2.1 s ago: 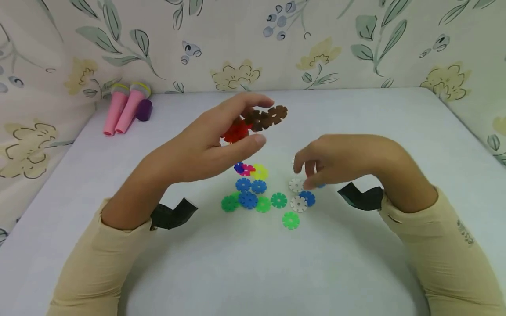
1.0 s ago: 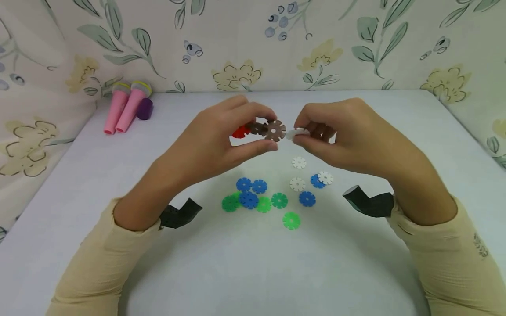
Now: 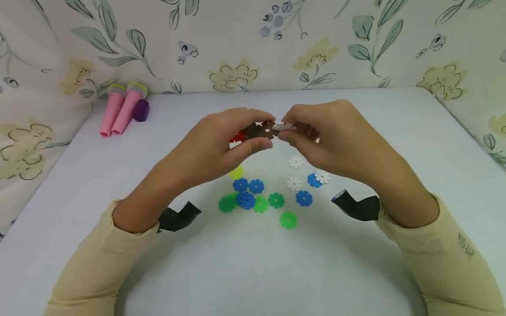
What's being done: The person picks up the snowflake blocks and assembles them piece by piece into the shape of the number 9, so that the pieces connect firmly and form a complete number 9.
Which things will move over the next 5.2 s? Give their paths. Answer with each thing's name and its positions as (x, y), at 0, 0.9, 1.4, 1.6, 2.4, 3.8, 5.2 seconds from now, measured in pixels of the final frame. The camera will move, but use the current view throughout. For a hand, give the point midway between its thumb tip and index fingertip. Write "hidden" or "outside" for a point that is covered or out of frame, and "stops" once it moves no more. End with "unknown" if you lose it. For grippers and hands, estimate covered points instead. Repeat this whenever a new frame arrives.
multicolored snowflake block chain: (240, 137) (225, 141) (228, 158) (227, 159) (226, 137) (213, 169) (224, 144)
white snowflake block: (282, 127) (260, 104) (255, 102) (258, 103) (283, 112) (288, 125) hidden
white snowflake block: (294, 183) (290, 183) (287, 137) (295, 109) (304, 106) (278, 108) (300, 110)
left hand: (272, 136) (257, 118) (256, 111) (258, 112) (259, 123) (255, 123) unknown
right hand: (281, 138) (292, 188) (287, 145) (293, 116) (288, 114) (272, 130) (295, 135)

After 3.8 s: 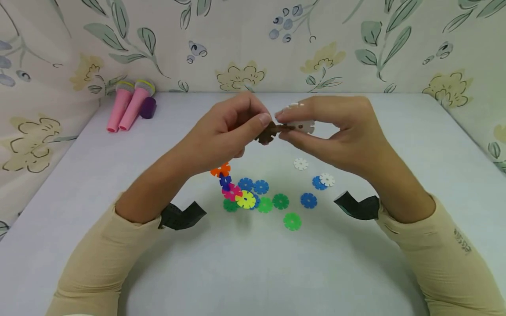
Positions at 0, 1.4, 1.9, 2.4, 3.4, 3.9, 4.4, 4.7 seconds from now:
multicolored snowflake block chain: (224, 167) (236, 143) (241, 140) (247, 171) (233, 170) (240, 172) (240, 159) (240, 164)
white snowflake block: (301, 126) hidden hidden (306, 125) (296, 117) (300, 125) (289, 102) (286, 126)
white snowflake block: (293, 108) (317, 111) (310, 117) (314, 104) (315, 135) (316, 140) (302, 115) (291, 127)
right hand: (284, 131) (307, 135) (303, 140) (314, 120) (307, 119) (306, 125) (319, 108) (314, 128)

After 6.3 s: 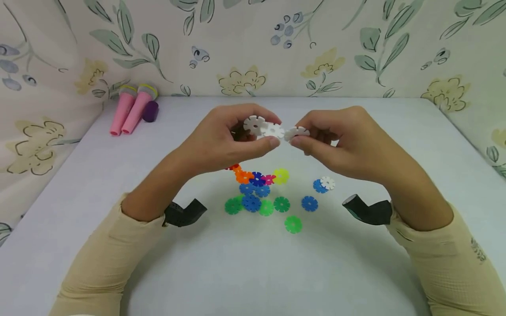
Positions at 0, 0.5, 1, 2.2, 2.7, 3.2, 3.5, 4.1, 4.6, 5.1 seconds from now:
multicolored snowflake block chain: (236, 168) (245, 180) (234, 165) (251, 174) (259, 181) (255, 169) (259, 144) (267, 152) (269, 157) (269, 158)
white snowflake block: (254, 125) (262, 135) (248, 126) (252, 132) (258, 142) (256, 134) (224, 96) hidden hidden hidden
white snowflake block: (297, 133) (295, 136) (284, 126) (285, 121) (292, 134) (286, 122) (237, 64) (251, 93) (257, 101) (259, 103)
white snowflake block: (327, 183) (327, 183) (327, 183) (302, 139) (307, 150) (302, 135) (258, 57) (270, 93) (275, 101) (277, 103)
left hand: (277, 137) (280, 142) (274, 130) (286, 119) (295, 134) (286, 121) (237, 73) (259, 93) (264, 98) (266, 100)
right hand: (295, 149) (293, 151) (308, 170) (305, 137) (300, 131) (303, 117) (307, 114) (304, 123) (297, 126) (294, 127)

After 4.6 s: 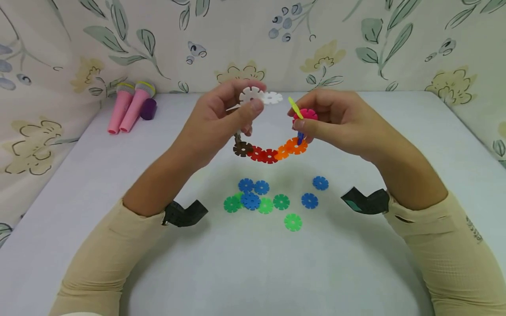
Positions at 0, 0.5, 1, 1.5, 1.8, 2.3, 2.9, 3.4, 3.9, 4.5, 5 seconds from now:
multicolored snowflake block chain: (266, 155) (266, 156) (270, 147) (271, 131) (273, 128) (277, 128) (284, 141) (257, 153) (231, 152) (224, 157) (229, 164)
white snowflake block: hidden hidden (228, 118) (218, 100) (224, 94) (229, 104) (234, 123) (220, 116) (205, 108) (215, 119) (225, 127)
white snowflake block: hidden hidden hidden (217, 78) (228, 74) (234, 84) hidden hidden hidden hidden hidden
white snowflake block: (251, 98) (253, 100) (237, 81) (220, 59) (234, 55) (240, 63) (239, 85) (217, 84) (221, 92) (233, 109) (245, 117)
white snowflake block: (271, 97) (273, 100) (255, 78) (236, 47) (254, 46) (261, 56) (256, 75) (234, 74) (243, 94) (253, 116) (264, 124)
green snowflake block: (281, 202) (281, 202) (281, 202) (281, 202) (281, 202) (281, 202) (281, 202) (281, 202) (281, 202) (280, 201) (289, 173)
left hand: (260, 95) (262, 96) (246, 80) (225, 64) (241, 71) (250, 85) (257, 93) (240, 87) (244, 95) (255, 117) (267, 128)
right hand: (295, 123) (292, 124) (305, 102) (316, 85) (320, 82) (325, 78) (321, 90) (298, 130) (295, 173) (283, 200) unknown

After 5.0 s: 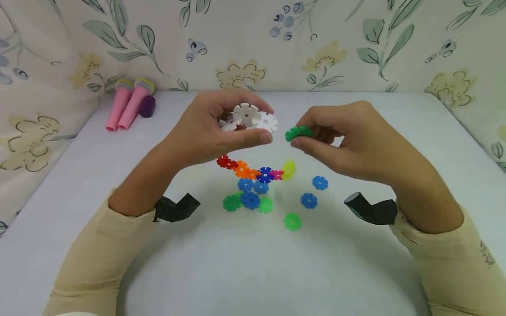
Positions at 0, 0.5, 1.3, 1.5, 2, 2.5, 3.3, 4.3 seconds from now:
multicolored snowflake block chain: (229, 163) (240, 175) (251, 163) (256, 159) (255, 169) (271, 155) (278, 172) (306, 156)
white snowflake block: (226, 126) (245, 142) (229, 128) (226, 124) (222, 124) (218, 124) hidden (259, 138)
white snowflake block: (246, 116) (263, 133) (233, 91) (224, 85) (243, 109) (217, 86) (240, 115) (267, 99)
white snowflake block: (266, 123) (282, 140) (254, 87) (244, 78) (262, 103) (261, 105) (259, 108) (284, 91)
green snowflake block: (289, 173) (299, 143) (271, 83) (260, 71) (282, 100) (246, 66) (279, 107) (302, 82)
left hand: (268, 127) (284, 144) (256, 89) (248, 81) (264, 101) (235, 76) (272, 106) (266, 100)

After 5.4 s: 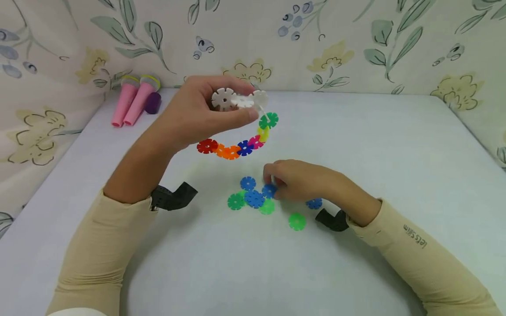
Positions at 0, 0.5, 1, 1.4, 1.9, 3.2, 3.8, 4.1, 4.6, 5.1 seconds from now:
multicolored snowflake block chain: (210, 146) (211, 147) (244, 157) (248, 153) (249, 155) (256, 176) (258, 146) (260, 160) (235, 162) (232, 161)
white snowflake block: (224, 99) (226, 103) (243, 123) (242, 127) (245, 130) (253, 142) hidden hidden hidden hidden
white snowflake block: (243, 102) (244, 107) (264, 128) (262, 131) (264, 133) (273, 151) hidden hidden hidden hidden
white snowflake block: (259, 100) (261, 107) (287, 130) (286, 131) (287, 133) (293, 159) hidden hidden hidden hidden
white snowflake block: (263, 112) (268, 120) hidden hidden hidden (298, 173) (283, 163) (277, 159) (267, 153) hidden
green snowflake block: (269, 120) (273, 128) (297, 145) hidden hidden (311, 179) (295, 168) (288, 163) (278, 155) (271, 153)
blue snowflake block: (269, 190) (274, 183) (310, 133) (310, 135) (309, 134) hidden (317, 145) (310, 146) (274, 143) (266, 141)
left hand: (252, 101) (256, 109) (271, 136) (273, 140) (277, 143) (283, 165) (293, 148) (286, 148) (270, 136) (264, 148)
right hand: (268, 193) (276, 183) (310, 129) (307, 131) (303, 129) unknown

